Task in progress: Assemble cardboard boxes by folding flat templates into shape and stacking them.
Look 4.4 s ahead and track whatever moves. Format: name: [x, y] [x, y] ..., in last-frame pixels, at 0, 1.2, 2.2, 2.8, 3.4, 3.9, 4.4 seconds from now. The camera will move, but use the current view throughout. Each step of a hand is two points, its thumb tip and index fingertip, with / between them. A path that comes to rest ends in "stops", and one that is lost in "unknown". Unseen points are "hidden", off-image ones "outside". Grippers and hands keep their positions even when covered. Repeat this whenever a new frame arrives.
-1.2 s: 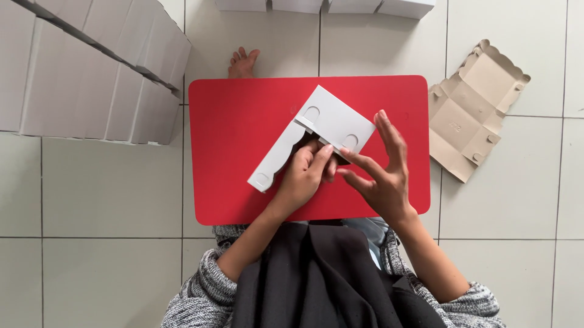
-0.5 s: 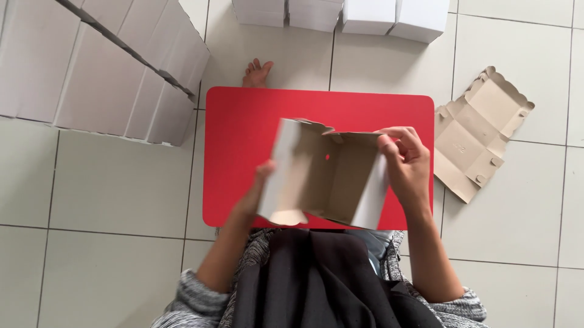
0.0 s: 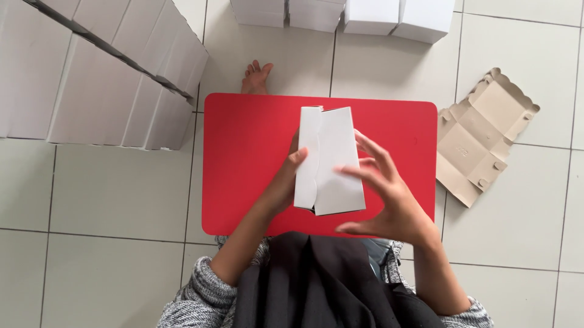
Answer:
white cardboard box: [328, 160] [329, 111] [311, 126] outside outside hidden hidden
left hand: [310, 140]/[317, 118] [317, 112]/[300, 79] [290, 158]/[273, 128] unknown
right hand: [335, 224]/[341, 164] [331, 161]/[343, 112] [351, 120]/[346, 122] outside outside outside [429, 174]/[439, 149]

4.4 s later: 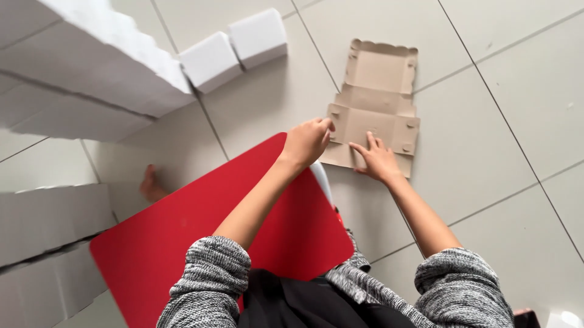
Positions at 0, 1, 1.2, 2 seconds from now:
flat brown cardboard box template: [376, 105] [383, 111] [379, 108] [344, 135]
left hand: [326, 136]/[328, 131] [322, 168]/[322, 168] [325, 164]/[325, 166] [272, 114]/[330, 112]
right hand: [354, 172]/[350, 144] [373, 166]/[369, 159] [382, 149]/[377, 148] [401, 186]/[408, 190]

